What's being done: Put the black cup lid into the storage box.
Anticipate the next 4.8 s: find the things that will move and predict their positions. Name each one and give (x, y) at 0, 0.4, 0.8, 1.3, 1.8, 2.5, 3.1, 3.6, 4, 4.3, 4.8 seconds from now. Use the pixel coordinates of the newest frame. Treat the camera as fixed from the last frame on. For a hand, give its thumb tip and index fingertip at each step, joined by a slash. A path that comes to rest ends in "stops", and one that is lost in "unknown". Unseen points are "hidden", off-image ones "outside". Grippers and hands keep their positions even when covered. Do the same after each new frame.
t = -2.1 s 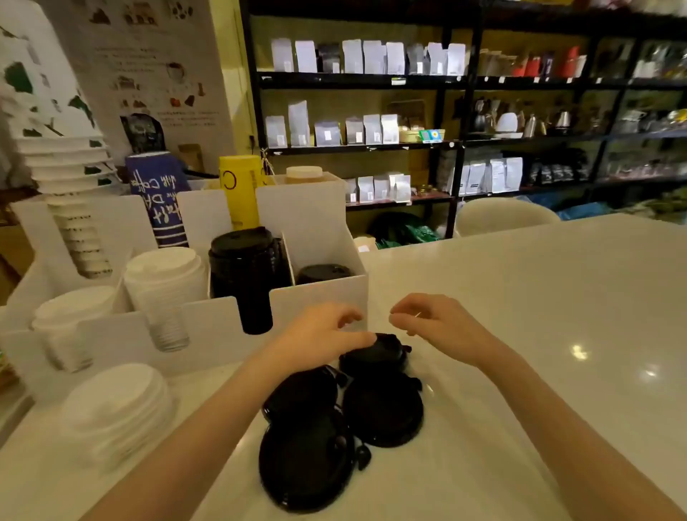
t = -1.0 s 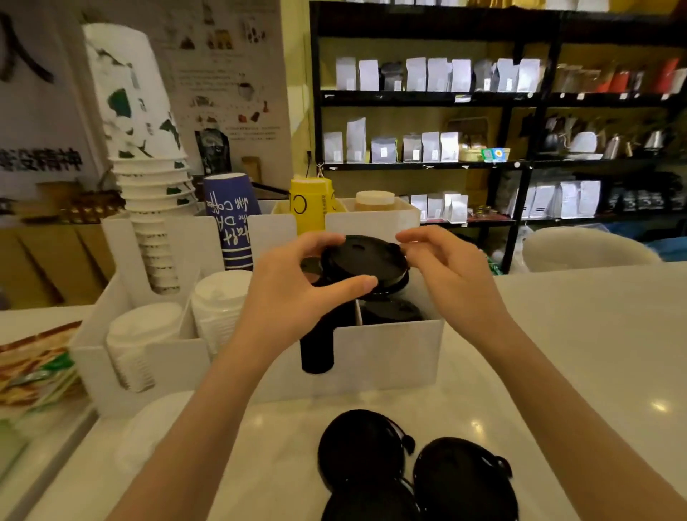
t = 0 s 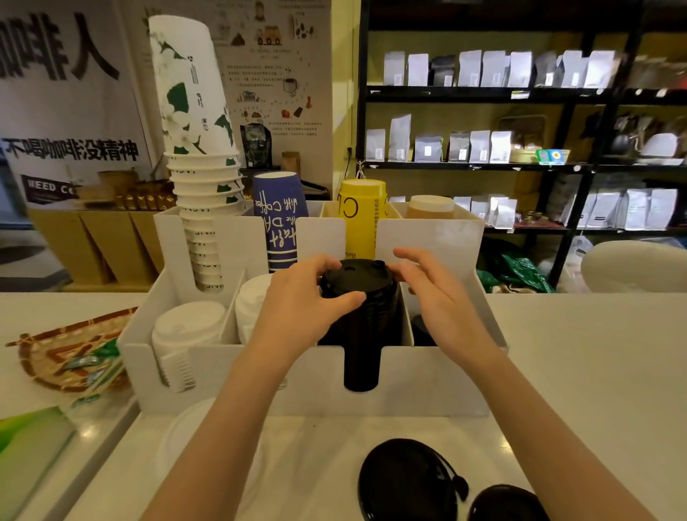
black cup lid: (356, 277) (359, 278) (369, 284) (358, 283) (358, 283) (358, 283) hidden hidden hidden hidden hidden
black cup lid: outside outside outside outside outside (386, 370) (361, 256) (361, 274) (362, 274) (361, 273) (360, 282)
left hand: (365, 289)/(348, 259) (366, 290)/(347, 259) (381, 289)/(369, 258) outside outside (446, 458)/(374, 334) (389, 275)/(347, 231) (380, 289)/(343, 244) (378, 292)/(355, 253) (381, 296)/(357, 270) (439, 504)/(422, 398)
right hand: (403, 260)/(388, 245) (398, 267)/(385, 252) (407, 299)/(395, 272) outside/(465, 503) outside (433, 367)/(421, 320) (413, 232)/(376, 231) (414, 247)/(389, 237) (401, 260)/(378, 256) (395, 265)/(374, 253) (454, 388)/(417, 364)

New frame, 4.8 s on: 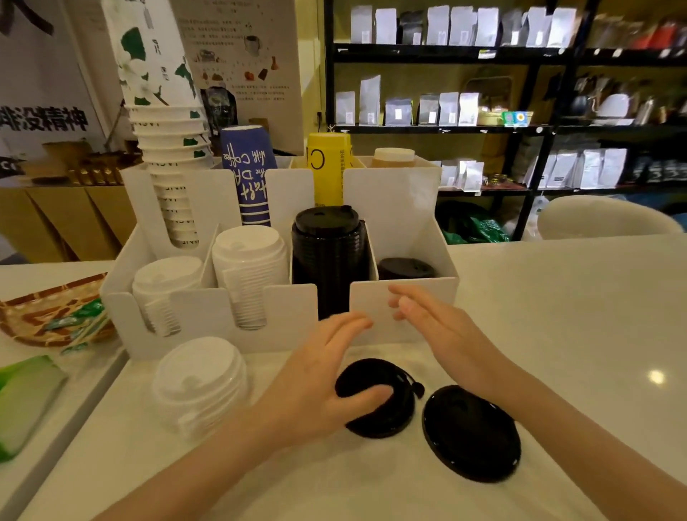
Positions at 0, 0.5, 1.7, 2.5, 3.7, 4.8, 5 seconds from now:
black cup lid: (376, 397) (375, 396) (336, 192) (330, 217) (320, 214) (320, 214) hidden
black cup lid: (471, 433) (471, 433) (471, 433) (471, 433) (460, 422) (376, 240) (342, 203)
left hand: (396, 390)/(383, 315) (386, 440)/(369, 345) (354, 217)/(324, 173) (338, 229)/(315, 193) (500, 491)/(473, 377) (402, 272)/(355, 203) (357, 224)/(310, 174)
right hand: (406, 298)/(377, 285) (415, 357)/(421, 408) (376, 178)/(346, 164) (362, 208)/(348, 192) (514, 382)/(487, 394) (431, 201)/(398, 198) (393, 179)/(362, 170)

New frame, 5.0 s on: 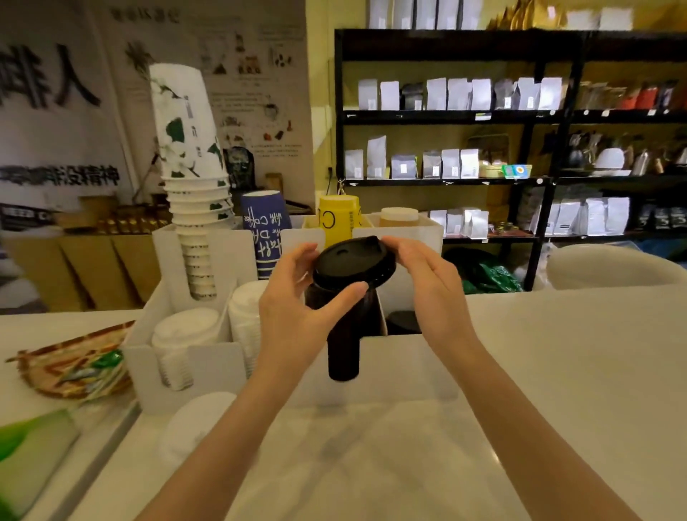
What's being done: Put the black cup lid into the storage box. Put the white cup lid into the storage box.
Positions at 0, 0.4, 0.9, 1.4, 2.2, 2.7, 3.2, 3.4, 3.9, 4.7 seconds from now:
black cup lid: (353, 264) (336, 262) (341, 270) stops
stack of white cup lids: (202, 432) (202, 432) (202, 432) (202, 432) (216, 437) (208, 440) (173, 318) (180, 297) (199, 311) (199, 319)
left hand: (367, 288)/(325, 241) (345, 281)/(325, 257) (345, 287)/(331, 260) (334, 284)/(323, 251) (218, 502)/(191, 393) (200, 508)/(179, 391) (140, 369)/(138, 280) (148, 334)/(147, 260) (171, 340)/(169, 280) (176, 353)/(174, 290)
right hand: (401, 245)/(372, 237) (371, 254)/(351, 247) (373, 262)/(351, 259) (351, 269)/(356, 243) (226, 434)/(213, 405) (222, 435)/(199, 419) (172, 328)/(188, 281) (168, 318)/(185, 261) (193, 331)/(200, 280) (199, 329)/(204, 293)

